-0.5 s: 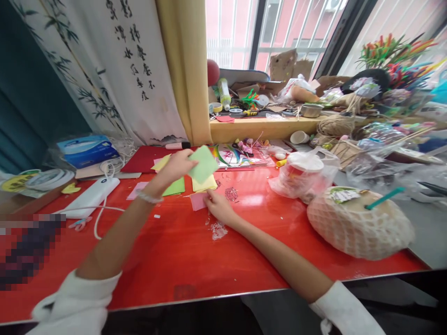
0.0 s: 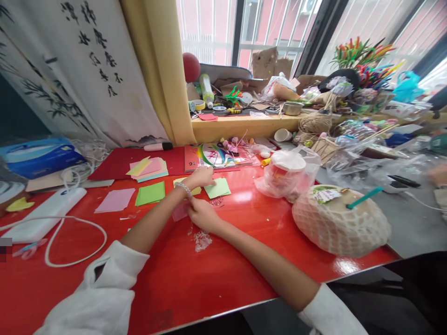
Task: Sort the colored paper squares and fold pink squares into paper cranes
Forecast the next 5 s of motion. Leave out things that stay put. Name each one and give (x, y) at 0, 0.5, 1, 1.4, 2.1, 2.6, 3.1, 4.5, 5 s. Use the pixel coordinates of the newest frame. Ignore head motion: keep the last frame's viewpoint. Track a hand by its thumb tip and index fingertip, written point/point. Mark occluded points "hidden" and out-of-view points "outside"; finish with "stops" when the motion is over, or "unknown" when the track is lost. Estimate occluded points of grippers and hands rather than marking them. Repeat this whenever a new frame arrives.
pink paper stack with yellow underside: (181, 211) (177, 209) (164, 239) (146, 214) stops
single pink paper square: hidden hidden (154, 221) (143, 215) (151, 224) (149, 224) (150, 224) (144, 233) (146, 231)
left hand: (217, 178)/(215, 174) (174, 198)/(174, 206) (152, 217)/(154, 223) (135, 212)/(143, 208) (140, 236)/(148, 233) (133, 222)/(144, 216) (141, 231)/(146, 219) (146, 229)/(136, 233) (144, 236)/(152, 226)
right hand: (187, 208)/(183, 205) (182, 205)/(193, 209) (169, 225)/(176, 228) (158, 204)/(159, 208) (152, 215)/(150, 218) (153, 214)/(153, 217) (153, 219)/(152, 217) (134, 249)/(142, 222) (143, 242)/(143, 219)

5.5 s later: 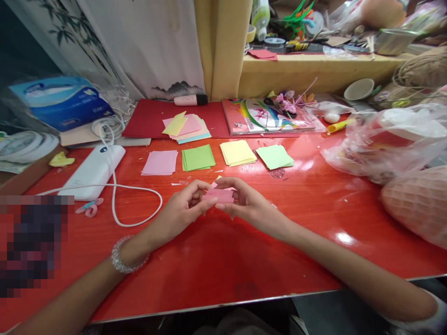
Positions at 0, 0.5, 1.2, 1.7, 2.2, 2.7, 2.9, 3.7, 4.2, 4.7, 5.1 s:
single pink paper square: (219, 196) (221, 193) (220, 193) (221, 194) (220, 194) (221, 192) (220, 193) (216, 199) (210, 213) (207, 220) (217, 216)
left hand: (215, 198)/(212, 195) (217, 199)/(213, 195) (215, 196)/(214, 196) (216, 196)/(215, 197) (216, 196)/(214, 198) (215, 196)/(213, 197) (215, 196)/(214, 198) (214, 200)/(208, 208) (218, 201)/(216, 208) (218, 203)/(214, 211) (216, 201)/(211, 208)
right hand: (218, 204)/(215, 187) (224, 195)/(221, 190) (225, 193)/(223, 190) (225, 193)/(223, 190) (223, 193)/(223, 192) (223, 193)/(224, 182) (223, 194)/(224, 183) (220, 196)/(222, 204) (217, 209)/(226, 218) (214, 210)/(221, 221) (219, 201)/(229, 213)

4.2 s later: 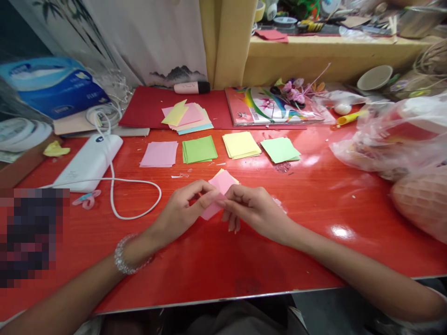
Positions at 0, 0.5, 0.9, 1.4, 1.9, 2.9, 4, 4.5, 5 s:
single pink paper square: (212, 207) (208, 215) (219, 210) (219, 219) (201, 195) (205, 201) (217, 205) (219, 203) (219, 202)
left hand: (220, 195)/(218, 203) (221, 198)/(215, 206) (218, 195)/(213, 202) (213, 203)/(214, 213) (188, 179)/(190, 187) (204, 184)/(201, 190) (222, 207)/(229, 190) (214, 195)/(224, 186) (209, 194)/(214, 191)
right hand: (220, 204)/(228, 213) (216, 205)/(223, 216) (222, 195)/(232, 208) (216, 210)/(229, 218) (213, 226)/(223, 231) (210, 223)/(220, 233) (219, 195)/(216, 217) (224, 189)/(211, 207) (222, 190)/(214, 198)

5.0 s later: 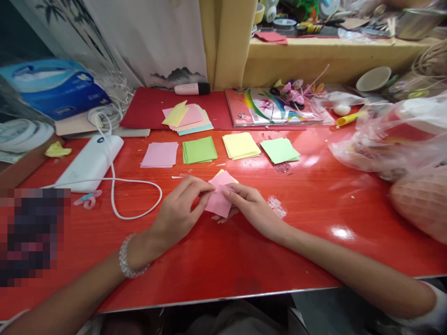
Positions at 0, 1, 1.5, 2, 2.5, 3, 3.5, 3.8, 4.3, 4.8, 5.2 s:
single pink paper square: (219, 202) (226, 208) (221, 211) (221, 211) (219, 207) (216, 208) (214, 209) (216, 206) (217, 207) (215, 202) (215, 206)
left hand: (209, 194)/(214, 191) (215, 204)/(221, 203) (217, 199)/(206, 213) (220, 199)/(204, 212) (220, 200)/(207, 213) (218, 196)/(216, 205) (218, 198)/(213, 206) (218, 199)/(209, 208) (220, 203)/(208, 210) (218, 197)/(212, 205) (218, 199)/(213, 206)
right hand: (222, 190)/(214, 198) (223, 190)/(223, 205) (220, 194)/(219, 207) (220, 194)/(220, 207) (221, 193)/(214, 190) (221, 198)/(213, 186) (221, 199)/(212, 191) (223, 196)/(215, 188) (225, 200)/(213, 191) (223, 195)/(215, 196) (222, 194)/(217, 199)

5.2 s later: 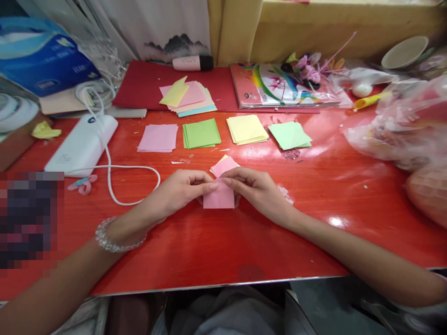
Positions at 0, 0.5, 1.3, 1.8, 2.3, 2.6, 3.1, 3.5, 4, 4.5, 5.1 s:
single pink paper square: (219, 194) (220, 198) (229, 204) (230, 202) (225, 190) (222, 193) (219, 190) (219, 193) (220, 194) (218, 200) (219, 200)
left hand: (222, 186)/(216, 194) (223, 191)/(214, 199) (228, 193)/(216, 207) (229, 200)/(218, 208) (223, 185)/(218, 195) (218, 181)/(214, 195) (221, 180)/(216, 192) (221, 181)/(217, 193) (220, 181)/(213, 195) (223, 185)/(219, 193) (219, 192)/(214, 198)
right hand: (226, 181)/(220, 186) (225, 183)/(222, 189) (225, 183)/(226, 194) (224, 183)/(230, 194) (225, 180)/(226, 193) (230, 182)/(216, 174) (227, 177)/(217, 179) (221, 188)/(210, 173) (220, 193)/(213, 171) (222, 184)/(212, 187) (220, 193)/(224, 204)

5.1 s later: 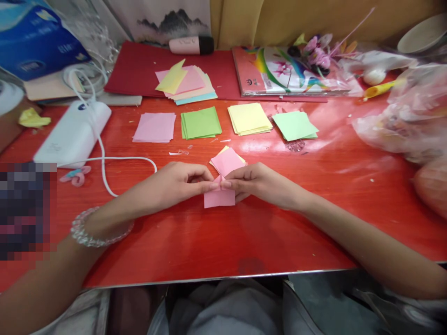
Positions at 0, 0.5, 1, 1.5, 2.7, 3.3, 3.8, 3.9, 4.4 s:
single pink paper square: (219, 193) (220, 197) (220, 197) (219, 198) (224, 188) (224, 180) (221, 163) (219, 164) (220, 167)
left hand: (219, 184)/(213, 190) (220, 188)/(211, 196) (220, 189)/(210, 196) (221, 186)/(214, 193) (225, 177)/(214, 187) (220, 168)/(215, 183) (221, 168)/(212, 177) (225, 172)/(218, 178) (224, 176)/(222, 184)
right hand: (220, 185)/(224, 197) (219, 194)/(226, 200) (220, 193)/(223, 200) (221, 193)/(224, 199) (226, 170)/(225, 176) (226, 172)/(228, 178) (226, 170)/(231, 178) (231, 163)/(234, 172) (227, 169)/(232, 182)

